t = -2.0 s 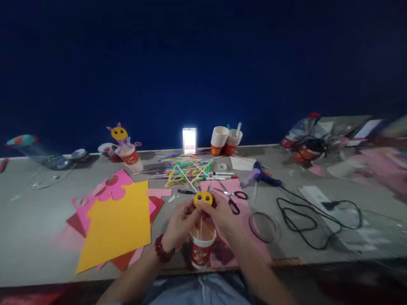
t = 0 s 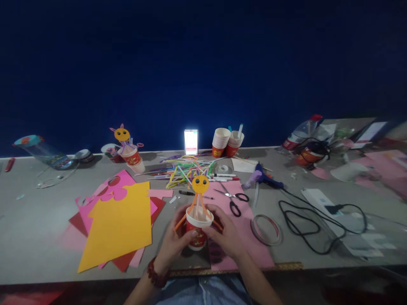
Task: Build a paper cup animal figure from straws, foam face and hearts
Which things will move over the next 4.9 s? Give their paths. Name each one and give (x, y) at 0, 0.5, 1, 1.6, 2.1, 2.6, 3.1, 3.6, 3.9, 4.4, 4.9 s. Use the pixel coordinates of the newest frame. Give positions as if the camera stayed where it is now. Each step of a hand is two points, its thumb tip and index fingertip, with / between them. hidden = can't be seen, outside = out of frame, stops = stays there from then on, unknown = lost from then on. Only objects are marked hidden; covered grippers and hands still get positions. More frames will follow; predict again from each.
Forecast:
red paper cup figure with yellow face and orange straw arms: (198, 220) (195, 217) (197, 218) (194, 219) (191, 217) (188, 217) (190, 219) (194, 220) (195, 216) (196, 213) (193, 213)
left hand: (194, 232)/(189, 206) (189, 222)/(186, 204) (180, 219)/(185, 206) (186, 221)/(186, 207) (183, 222)/(185, 207) (189, 229)/(185, 209) (193, 232)/(187, 211) (188, 233)/(189, 206) (186, 227)/(174, 208) (195, 223)/(197, 226) (194, 223)/(196, 228)
right hand: (203, 227)/(203, 208) (209, 228)/(206, 215) (204, 230)/(204, 209) (210, 232)/(206, 221) (213, 235)/(206, 233) (212, 235)/(205, 233) (212, 231)/(206, 221) (210, 225)/(207, 227) (211, 225)/(207, 224) (208, 230)/(201, 227) (239, 209)/(236, 198)

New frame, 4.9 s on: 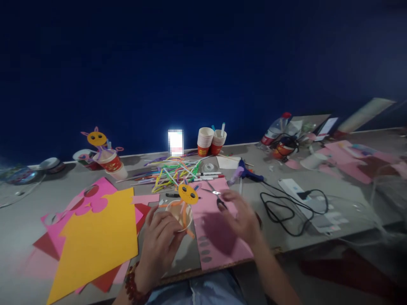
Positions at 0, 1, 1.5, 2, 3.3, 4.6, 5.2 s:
red paper cup figure with yellow face and orange straw arms: (179, 217) (180, 217) (178, 214) (186, 216) (187, 217) (176, 207) (176, 208)
blue hot glue gun: (249, 173) (248, 171) (286, 163) (234, 232) (229, 234) (267, 168) (246, 172)
left hand: (181, 227)/(183, 231) (180, 228)/(182, 233) (181, 224)/(182, 229) (188, 224)/(189, 228) (189, 226)/(190, 232) (177, 217)/(178, 220) (178, 217)/(179, 220)
right hand: (224, 207)/(222, 196) (248, 176)/(247, 170) (270, 171)/(273, 171) (235, 238)/(232, 240) (231, 239)/(236, 243) (263, 173)/(263, 170) (255, 172)/(254, 166)

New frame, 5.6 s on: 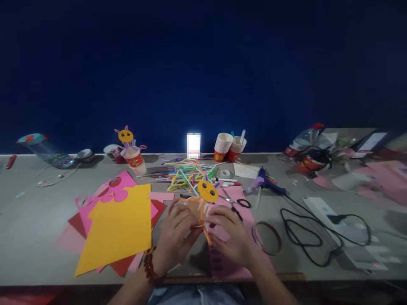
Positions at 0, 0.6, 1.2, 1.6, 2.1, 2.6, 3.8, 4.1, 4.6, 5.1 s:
red paper cup figure with yellow face and orange straw arms: (197, 213) (198, 214) (200, 215) (200, 216) (208, 232) (208, 244) (208, 243) (205, 224) stops
left hand: (199, 222)/(199, 228) (200, 225)/(201, 230) (200, 227)/(205, 230) (179, 226)/(183, 221) (183, 218)/(188, 207) (187, 234)/(190, 232) (191, 229)/(198, 219) (198, 240)/(195, 221) (199, 232)/(204, 232) (198, 238)/(201, 242)
right hand: (209, 229)/(204, 220) (207, 231)/(204, 227) (210, 231)/(206, 228) (211, 231)/(210, 228) (226, 243)/(228, 241) (229, 257)/(229, 251) (224, 250)/(226, 254) (217, 236)/(216, 237) (211, 235)/(209, 235) (216, 246)/(209, 244)

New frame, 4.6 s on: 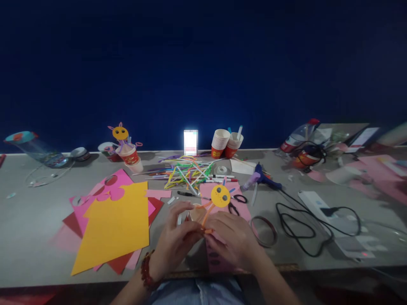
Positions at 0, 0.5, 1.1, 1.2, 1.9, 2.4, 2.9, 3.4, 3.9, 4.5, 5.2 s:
red paper cup figure with yellow face and orange straw arms: (200, 219) (201, 222) (198, 230) (198, 229) (201, 226) (201, 222) (201, 222) (200, 221) (197, 220) (198, 223) (188, 220)
left hand: (196, 229)/(201, 229) (195, 234)/(198, 239) (186, 232)/(183, 227) (187, 227)/(183, 225) (185, 219)/(188, 217) (188, 223)/(188, 209) (189, 222)/(190, 209) (187, 218)/(190, 210) (185, 219)/(189, 211) (202, 239)/(190, 213) (181, 216)/(179, 209)
right hand: (208, 231)/(206, 231) (213, 242)/(206, 240) (208, 246)/(205, 221) (206, 245)/(205, 221) (197, 243)/(197, 217) (193, 237)/(189, 219) (193, 233)/(188, 217) (188, 235)/(188, 213) (194, 226)/(185, 214) (200, 219)/(198, 219) (207, 227)/(207, 213)

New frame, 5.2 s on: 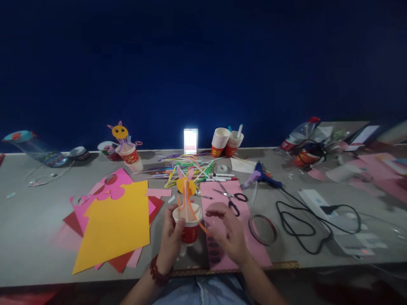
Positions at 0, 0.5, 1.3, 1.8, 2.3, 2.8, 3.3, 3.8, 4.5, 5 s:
red paper cup figure with yellow face and orange straw arms: (188, 219) (188, 221) (190, 223) (191, 226) (191, 227) (191, 229) (190, 228) (190, 229) (194, 230) (197, 231)
left hand: (182, 215)/(180, 208) (181, 214)/(182, 208) (186, 217)/(186, 207) (186, 219)/(186, 210) (187, 222)/(183, 211) (186, 218)/(186, 211) (182, 213)/(188, 211) (184, 217)/(186, 214) (188, 223)/(186, 214) (193, 225)/(189, 216)
right hand: (208, 225)/(207, 212) (207, 233)/(205, 232) (206, 244)/(203, 240) (206, 263)/(208, 232) (202, 265)/(198, 224) (217, 289)/(194, 222) (216, 294)/(194, 223) unknown

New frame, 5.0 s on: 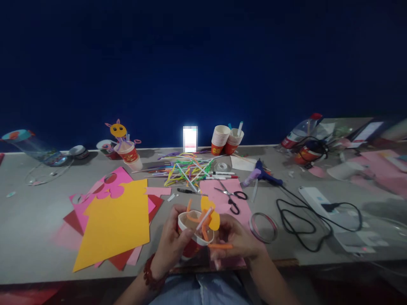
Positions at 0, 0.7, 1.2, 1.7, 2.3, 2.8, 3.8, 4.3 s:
left hand: (192, 224)/(188, 215) (192, 229)/(189, 215) (191, 230)/(189, 214) (191, 226)/(188, 214) (192, 231)/(188, 213) (193, 231)/(190, 215) (199, 232)/(191, 210) (199, 239)/(194, 213)
right hand: (213, 265)/(205, 234) (207, 256)/(211, 237) (205, 250)/(207, 235) (210, 259)/(206, 236) (208, 251)/(209, 241) (206, 241)/(211, 243) unknown

